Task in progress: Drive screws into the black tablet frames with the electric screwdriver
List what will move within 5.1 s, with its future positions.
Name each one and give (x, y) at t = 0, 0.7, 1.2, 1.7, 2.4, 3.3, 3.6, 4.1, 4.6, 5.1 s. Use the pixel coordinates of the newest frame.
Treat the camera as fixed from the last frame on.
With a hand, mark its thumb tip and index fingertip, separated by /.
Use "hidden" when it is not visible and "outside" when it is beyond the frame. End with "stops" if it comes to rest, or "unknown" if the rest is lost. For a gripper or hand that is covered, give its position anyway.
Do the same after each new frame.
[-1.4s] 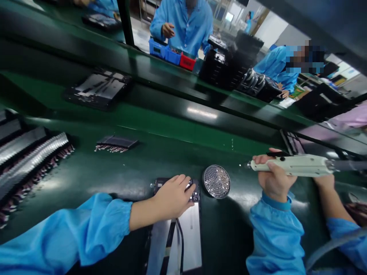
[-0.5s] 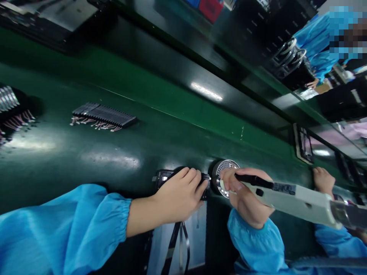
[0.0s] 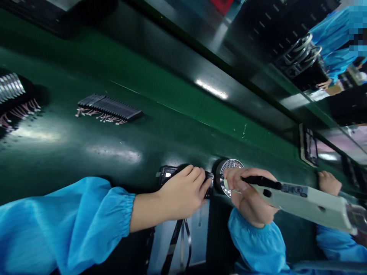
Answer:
white electric screwdriver: (290, 199) (318, 197) (297, 192) (301, 198) (289, 229) (282, 224) (283, 225) outside (331, 172) (311, 162)
black tablet frame: (181, 225) (181, 225) (181, 225) (181, 225) (181, 225) (181, 225) (181, 225) (181, 225) (185, 213) (220, 83)
left hand: (209, 200)/(209, 178) (202, 198)/(208, 181) (204, 198)/(207, 180) (205, 200)/(204, 176) (208, 201)/(203, 181) (207, 203)/(202, 182) (206, 201)/(202, 181) (200, 194)/(201, 182) (171, 249)/(186, 237) (191, 108)/(194, 96)
right hand: (241, 182)/(247, 178) (272, 182)/(284, 173) (253, 178)/(264, 170) (258, 183)/(269, 173) (236, 203)/(241, 198) (234, 203)/(239, 196) (231, 199)/(238, 191) (326, 183)/(340, 180) (308, 159)/(315, 154) (296, 154)/(298, 148)

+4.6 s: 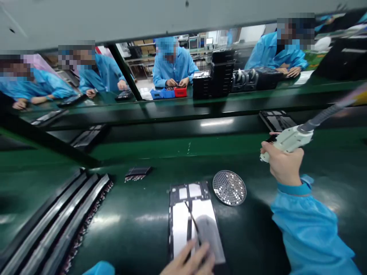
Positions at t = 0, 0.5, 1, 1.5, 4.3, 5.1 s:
white electric screwdriver: (288, 142) (276, 143) (275, 146) (239, 170) (272, 147) (267, 157)
black tablet frame: (194, 229) (182, 133) (140, 138) stops
black tablet frame: (278, 121) (278, 121) (278, 121) (278, 121) (234, 133) (184, 222)
left hand: outside/(210, 264) (183, 151)/(182, 143) (198, 182)/(199, 171) (199, 183)/(199, 171) (215, 142)/(219, 136) (151, 172)/(149, 174)
right hand: (262, 143)/(269, 136) (256, 143)/(262, 137) (254, 151)/(255, 143) (218, 175)/(219, 170) (261, 158)/(260, 155) (248, 163)/(248, 155)

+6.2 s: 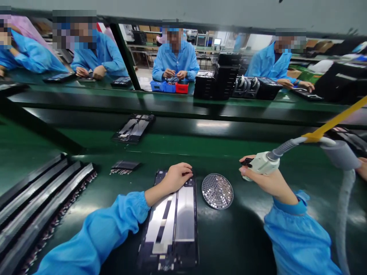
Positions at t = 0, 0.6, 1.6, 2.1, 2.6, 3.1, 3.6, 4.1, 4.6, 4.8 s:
white electric screwdriver: (260, 164) (266, 156) (207, 175) (209, 176) (205, 175) (205, 170) (226, 173) (224, 176) stops
left hand: (190, 172)/(192, 175) (190, 192)/(194, 176) (199, 213)/(198, 192) stops
right hand: (240, 168)/(242, 161) (252, 158)/(253, 148) (195, 179)/(194, 173) (196, 180)/(196, 173) (192, 179)/(191, 175) (194, 175)/(193, 168) (212, 177)/(209, 169) (209, 180)/(207, 172) stops

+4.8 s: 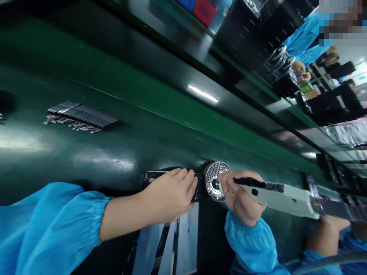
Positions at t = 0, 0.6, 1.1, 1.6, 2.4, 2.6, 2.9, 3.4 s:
white electric screwdriver: (274, 196) (296, 238) (265, 223) (260, 226) (310, 229) (345, 224) (360, 225) (358, 216)
black tablet frame: (168, 231) (168, 231) (168, 231) (168, 231) (168, 231) (168, 231) (168, 231) (167, 202)
left hand: (194, 202)/(196, 180) (194, 202)/(196, 175) (196, 203)/(197, 176) (196, 202)/(196, 175) (191, 200)/(192, 181) (189, 200)/(195, 185) (190, 200)/(192, 187) (167, 219)/(180, 208)
right hand: (233, 183)/(239, 178) (240, 207)/(247, 197) (216, 202)/(222, 193) (213, 203)/(217, 200) (253, 202)/(267, 186) (288, 196)/(303, 184) (296, 194)/(314, 185) (313, 192)/(324, 183)

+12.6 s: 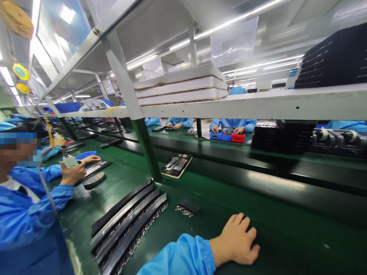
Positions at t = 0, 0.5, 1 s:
left hand: (261, 252)/(254, 231) (260, 253)/(254, 231) (250, 235)/(254, 223)

